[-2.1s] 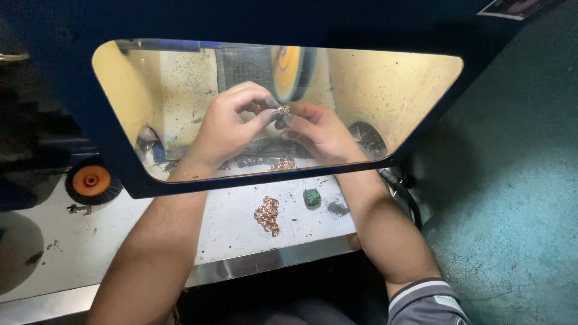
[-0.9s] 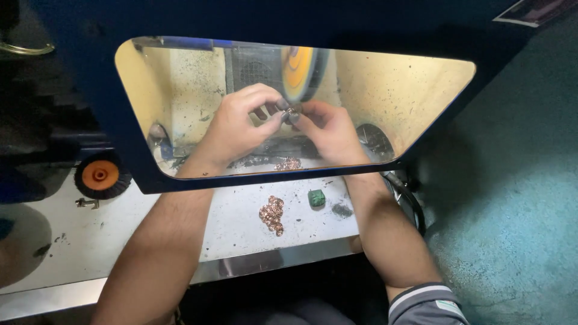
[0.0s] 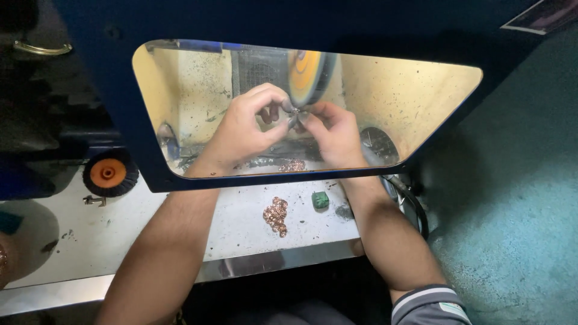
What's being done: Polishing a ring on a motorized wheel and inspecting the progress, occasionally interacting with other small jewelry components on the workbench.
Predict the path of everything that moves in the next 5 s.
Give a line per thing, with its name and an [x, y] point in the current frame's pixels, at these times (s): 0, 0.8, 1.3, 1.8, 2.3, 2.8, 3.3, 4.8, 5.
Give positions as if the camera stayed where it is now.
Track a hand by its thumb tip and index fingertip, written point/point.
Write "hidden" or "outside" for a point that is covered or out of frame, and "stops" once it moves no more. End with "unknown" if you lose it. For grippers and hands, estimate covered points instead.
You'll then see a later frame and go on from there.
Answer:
small copper-colored ring: [296, 112] [293, 102] [294, 110] [299, 108] [302, 109] [298, 108] [305, 111] [299, 148] hidden
left hand: [293, 118]/[292, 110] [288, 105]/[290, 104] [289, 108]/[291, 105] [298, 107]/[302, 105] [304, 107]/[308, 103] [298, 104]/[299, 102] [302, 107]/[305, 110] [285, 111]/[289, 109] [272, 97]/[279, 99]
right hand: [301, 115]/[304, 114] [295, 107]/[293, 108] [296, 118]/[293, 114] [303, 110]/[309, 109] [305, 110]/[312, 110] [298, 111]/[296, 111] [297, 120]/[301, 117] [305, 146]/[301, 145] [306, 163]/[302, 161]

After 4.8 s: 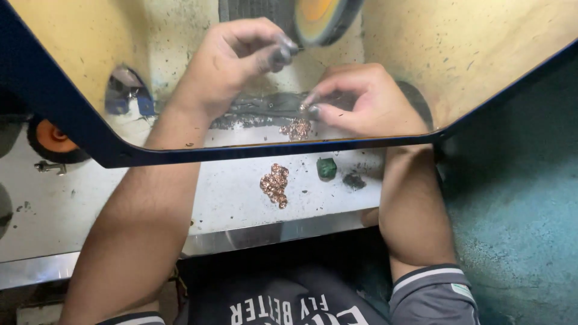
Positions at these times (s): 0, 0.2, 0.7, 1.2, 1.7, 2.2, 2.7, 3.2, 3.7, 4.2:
small copper-colored ring: hidden hidden hidden hidden hidden hidden [279, 168] [289, 124] [304, 70] [301, 59]
left hand: [288, 54]/[294, 53] [271, 33]/[280, 37] [277, 35]/[283, 32] [277, 38]/[283, 38] [280, 39]/[282, 37] [284, 43]/[286, 43] [287, 47]/[288, 49] [290, 53]/[292, 49] [302, 75]/[311, 59] [297, 63]/[301, 51]
right hand: [312, 105]/[307, 103] [312, 126]/[308, 123] [289, 165]/[278, 159] [287, 168]/[273, 162] [292, 168]/[283, 169] [292, 162]/[283, 158] [291, 161]/[281, 160] [297, 127]/[294, 121] [309, 73]/[304, 68] [298, 73]/[296, 60]

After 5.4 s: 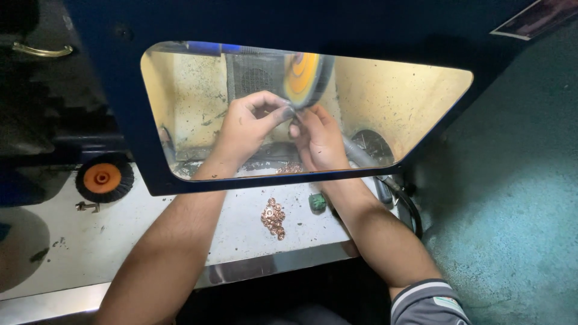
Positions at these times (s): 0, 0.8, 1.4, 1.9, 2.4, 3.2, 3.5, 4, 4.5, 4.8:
small copper-colored ring: [294, 108] [298, 118] [290, 115] [296, 113] [295, 110] [293, 120] [292, 120] [292, 108] [292, 117] [294, 108]
left hand: [293, 109]/[292, 104] [294, 118]/[293, 114] [283, 112]/[291, 110] [286, 115]/[291, 106] [290, 110]/[292, 105] [292, 125]/[296, 113] [286, 120]/[291, 111] [291, 107]/[289, 104] [289, 120]/[288, 110] [294, 112]/[288, 111]
right hand: [297, 110]/[298, 111] [292, 121]/[299, 120] [288, 120]/[282, 119] [295, 115]/[295, 115] [295, 112]/[299, 116] [289, 130]/[289, 131] [294, 126]/[292, 125] [298, 112]/[297, 115] [289, 122]/[291, 123] [298, 113]/[295, 115]

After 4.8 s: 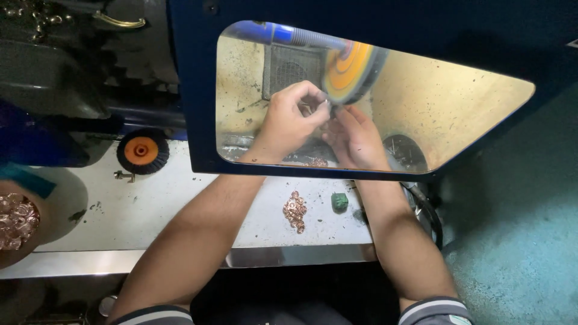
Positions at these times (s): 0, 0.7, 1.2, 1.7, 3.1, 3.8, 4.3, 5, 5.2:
right hand: [334, 109]/[330, 111] [332, 112]/[329, 109] [333, 105]/[332, 108] [333, 113]/[333, 108] [330, 114]/[336, 110] [331, 109]/[338, 110] [329, 109]/[328, 110] [329, 110]/[327, 110] [326, 117]/[326, 116]

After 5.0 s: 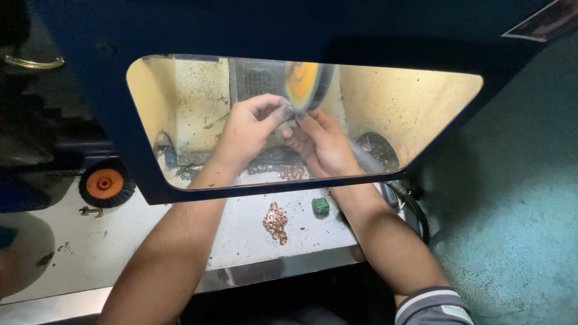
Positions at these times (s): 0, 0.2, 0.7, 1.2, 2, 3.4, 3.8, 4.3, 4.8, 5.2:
small copper-colored ring: [295, 111] [295, 113] [299, 131] [297, 113] [296, 122] [298, 115] [301, 115] [300, 126] [291, 119] [297, 114]
left hand: [292, 108]/[295, 107] [295, 113]/[297, 110] [295, 134]/[297, 126] [294, 112]/[296, 110] [292, 129]/[293, 122] [294, 117]/[295, 111] [298, 116]/[299, 109] [297, 128]/[299, 119] [291, 120]/[289, 118] [292, 116]/[291, 109]
right hand: [297, 116]/[296, 116] [293, 125]/[294, 123] [295, 145]/[293, 138] [300, 120]/[299, 122] [296, 131]/[293, 123] [299, 118]/[297, 120] [299, 116]/[302, 120] [298, 128]/[298, 130] [287, 128]/[293, 111] [301, 115]/[295, 115]

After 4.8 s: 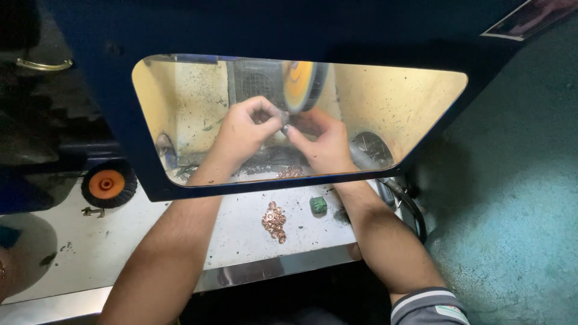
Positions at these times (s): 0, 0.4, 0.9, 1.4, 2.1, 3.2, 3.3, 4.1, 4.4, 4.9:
small copper-colored ring: [287, 121] [293, 116] [292, 115] [289, 161] hidden hidden hidden hidden hidden hidden
small copper-colored ring: hidden hidden hidden hidden [274, 171] [277, 110] [271, 106] [266, 102] [267, 102] [282, 115]
green polishing compound block: [318, 206] [318, 206] [318, 206] [318, 206] [318, 206] [318, 206] [318, 206] [293, 116] [301, 117] [314, 204]
left hand: [287, 122]/[285, 120] [288, 117]/[287, 110] [288, 115]/[287, 110] [281, 116]/[278, 114] [280, 115]/[277, 115] [274, 115]/[276, 110] [266, 112]/[270, 102] [257, 105]/[263, 97] [259, 105]/[264, 97] [279, 113]/[284, 108]
right hand: [283, 129]/[289, 113] [296, 117]/[291, 117] [295, 116]/[293, 115] [296, 160]/[286, 163] [281, 173]/[278, 169] [310, 129]/[309, 117] [308, 176]/[311, 156] [288, 119]/[294, 110] [299, 120]/[304, 112] [315, 216]/[309, 187]

